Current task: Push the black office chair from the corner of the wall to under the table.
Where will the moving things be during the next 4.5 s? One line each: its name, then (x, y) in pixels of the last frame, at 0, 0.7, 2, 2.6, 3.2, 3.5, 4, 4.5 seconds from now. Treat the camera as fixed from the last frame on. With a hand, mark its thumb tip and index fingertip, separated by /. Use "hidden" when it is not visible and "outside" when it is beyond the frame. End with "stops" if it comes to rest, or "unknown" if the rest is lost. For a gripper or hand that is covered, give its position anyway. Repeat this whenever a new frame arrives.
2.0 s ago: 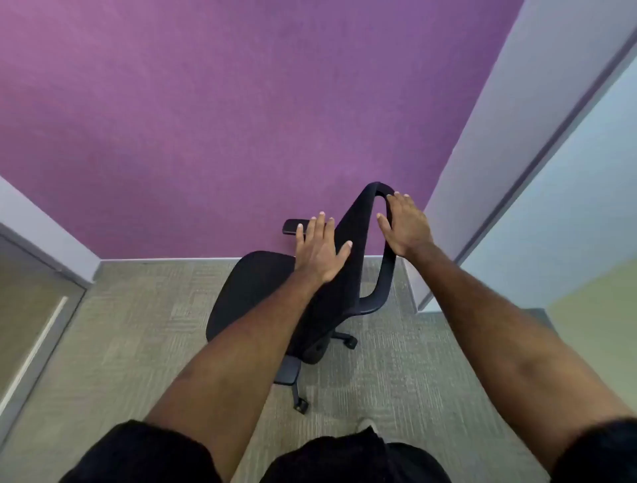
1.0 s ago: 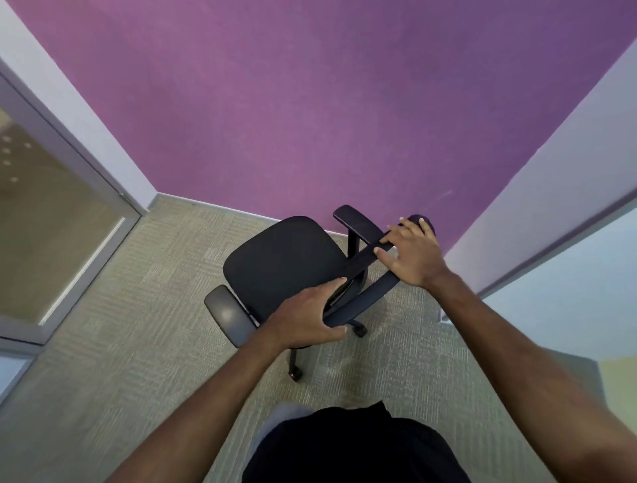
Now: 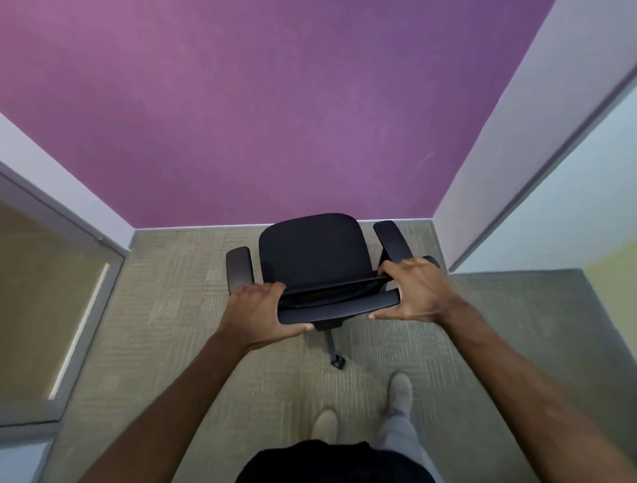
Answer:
black office chair: (323, 284) (332, 310) (525, 350) outside outside outside outside outside
left hand: (311, 325)/(281, 293) (293, 361)/(279, 316) (476, 365)/(469, 314) (603, 337)/(606, 303) outside outside outside outside
right hand: (368, 317)/(379, 276) (355, 370)/(383, 331) (539, 426)/(575, 407) outside outside outside outside outside

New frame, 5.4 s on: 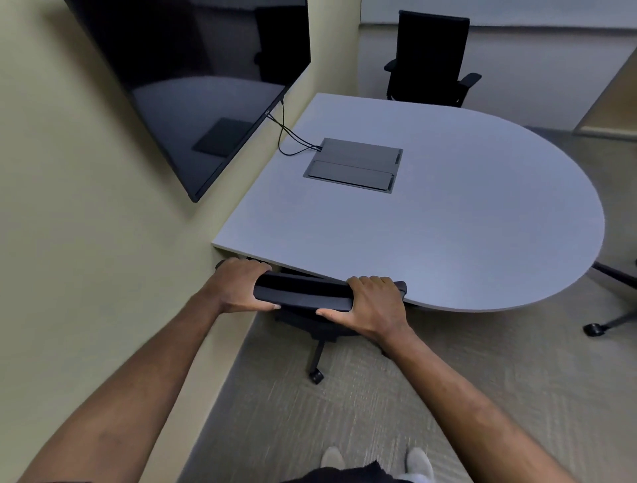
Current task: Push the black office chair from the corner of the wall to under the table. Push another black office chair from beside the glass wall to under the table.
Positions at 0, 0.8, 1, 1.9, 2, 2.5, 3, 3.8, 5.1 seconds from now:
black office chair: (311, 304) (285, 281) (286, 278) (307, 293) (322, 298) outside stops
black office chair: (619, 294) (619, 294) (619, 294) (619, 294) (619, 294) (619, 294) (619, 294) (619, 294) outside
left hand: (280, 305)/(270, 280) (255, 276)/(251, 258) (257, 275)/(253, 256) (306, 298)/(299, 267) (320, 304)/(312, 266) (482, 319)/(467, 283) outside outside outside
right hand: (319, 310)/(357, 299) (290, 286)/(332, 284) (292, 282)/(333, 280) (312, 292)/(343, 284) (332, 296)/(360, 286) (543, 348)/(559, 337) outside outside outside

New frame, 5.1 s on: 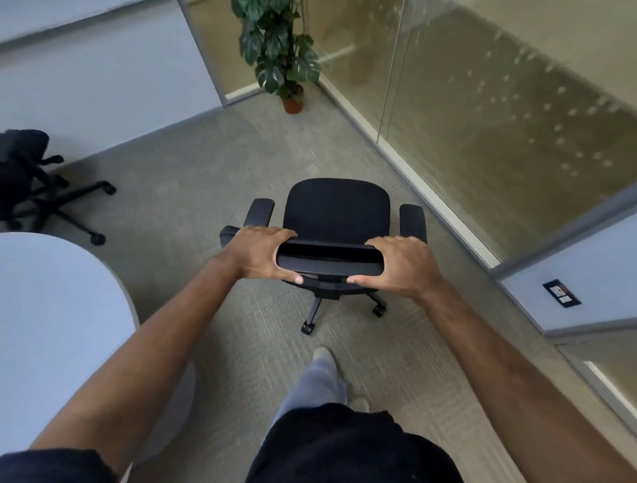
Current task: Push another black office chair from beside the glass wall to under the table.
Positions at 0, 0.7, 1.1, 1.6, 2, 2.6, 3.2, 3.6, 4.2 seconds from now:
black office chair: (333, 249) (331, 202) (315, 188) (287, 196) (268, 227) (265, 291) (265, 333) (258, 337) (251, 343)
left hand: (305, 276)/(296, 234) (321, 199)/(292, 189) (317, 178)/(282, 177) (319, 172)/(282, 192) (317, 197)/(282, 229) (341, 248)/(304, 292) (338, 304)/(298, 348) (327, 313)/(282, 360) (313, 320)/(272, 367)
right hand: (350, 276)/(370, 243) (363, 195)/(369, 171) (355, 166)/(350, 146) (345, 145)/(323, 134) (329, 158)/(297, 156) (326, 205)/(288, 210) (324, 252)/(277, 256) (313, 264)/(265, 264) (299, 267)/(254, 266)

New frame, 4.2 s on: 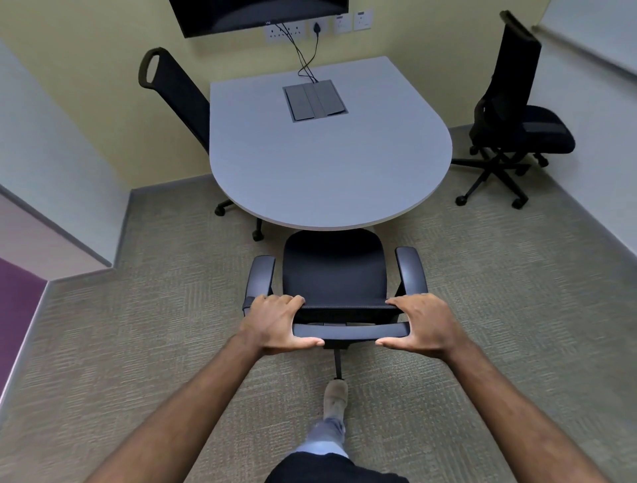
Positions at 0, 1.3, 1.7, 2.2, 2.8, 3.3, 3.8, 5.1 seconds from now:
black office chair: (336, 304) (335, 304) (338, 284) (346, 276) (337, 267) (330, 256) (327, 250) (307, 250)
left hand: (322, 341)/(300, 304) (320, 344)/(289, 315) (325, 307)/(296, 285) (342, 291)/(311, 273) (327, 265)/(299, 250) (315, 243)/(292, 229) (308, 232)/(287, 219) (281, 229)/(267, 214)
right hand: (375, 339)/(388, 301) (368, 344)/(390, 316) (366, 310)/(387, 286) (385, 288)/(398, 263) (364, 265)/(379, 244) (352, 242)/(366, 227) (345, 231)/(363, 218) (318, 232)/(343, 222)

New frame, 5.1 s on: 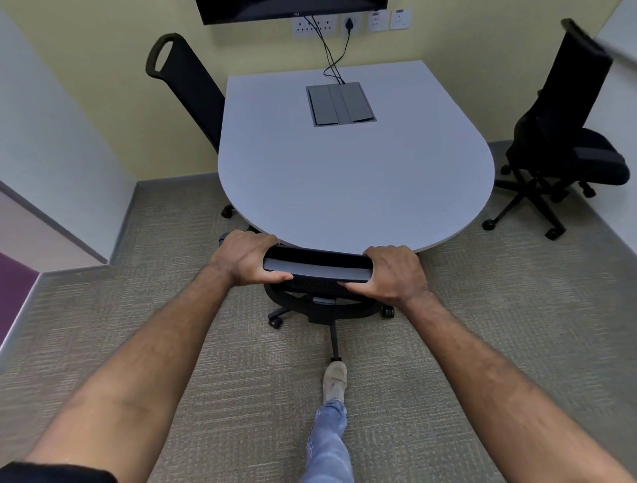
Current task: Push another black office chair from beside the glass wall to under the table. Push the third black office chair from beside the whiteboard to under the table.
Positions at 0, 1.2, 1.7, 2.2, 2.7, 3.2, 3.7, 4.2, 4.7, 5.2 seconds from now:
black office chair: (318, 282) (443, 264) stops
left hand: (291, 272)/(275, 247) (477, 348)/(474, 307) (562, 278)/(555, 248) (590, 198)/(582, 175) (608, 132)/(598, 115) (599, 75)/(587, 63) (595, 37)/(585, 29) (592, 42)/(583, 38) (601, 43)/(589, 42) (622, 55)/(600, 62)
right hand: (337, 282)/(370, 267) (558, 397)/(577, 367) outside outside outside outside (606, 49)/(615, 43) (590, 46)/(599, 56) (626, 60)/(626, 65) outside

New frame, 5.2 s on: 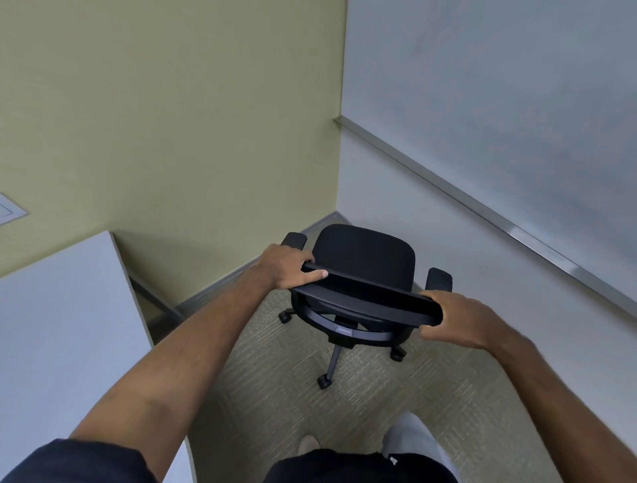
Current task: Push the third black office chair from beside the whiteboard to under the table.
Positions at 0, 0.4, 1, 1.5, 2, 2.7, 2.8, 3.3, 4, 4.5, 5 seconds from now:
black office chair: (358, 289) (361, 290) (369, 289) (361, 292) (339, 312) (272, 339) (261, 343) (233, 344) (207, 325) (179, 313) (175, 320)
left hand: (325, 272)/(308, 266) (366, 291)/(338, 288) (443, 312)/(393, 316) (434, 315)/(384, 324) (417, 337)/(365, 349) (343, 372)/(298, 393) (333, 371)/(287, 392) (277, 374)/(225, 386) (234, 313)/(193, 346) (196, 269)/(165, 305) (187, 253)/(155, 292)
right hand: (421, 332)/(415, 307) (456, 327)/(457, 303) (493, 302)/(478, 275) (486, 304)/(464, 274) (462, 316)/(438, 280) (372, 322)/(341, 290) (355, 319)/(324, 288) (284, 314)/(254, 287) (230, 272)/(197, 257) (189, 239)/(155, 234) (174, 229)/(140, 228)

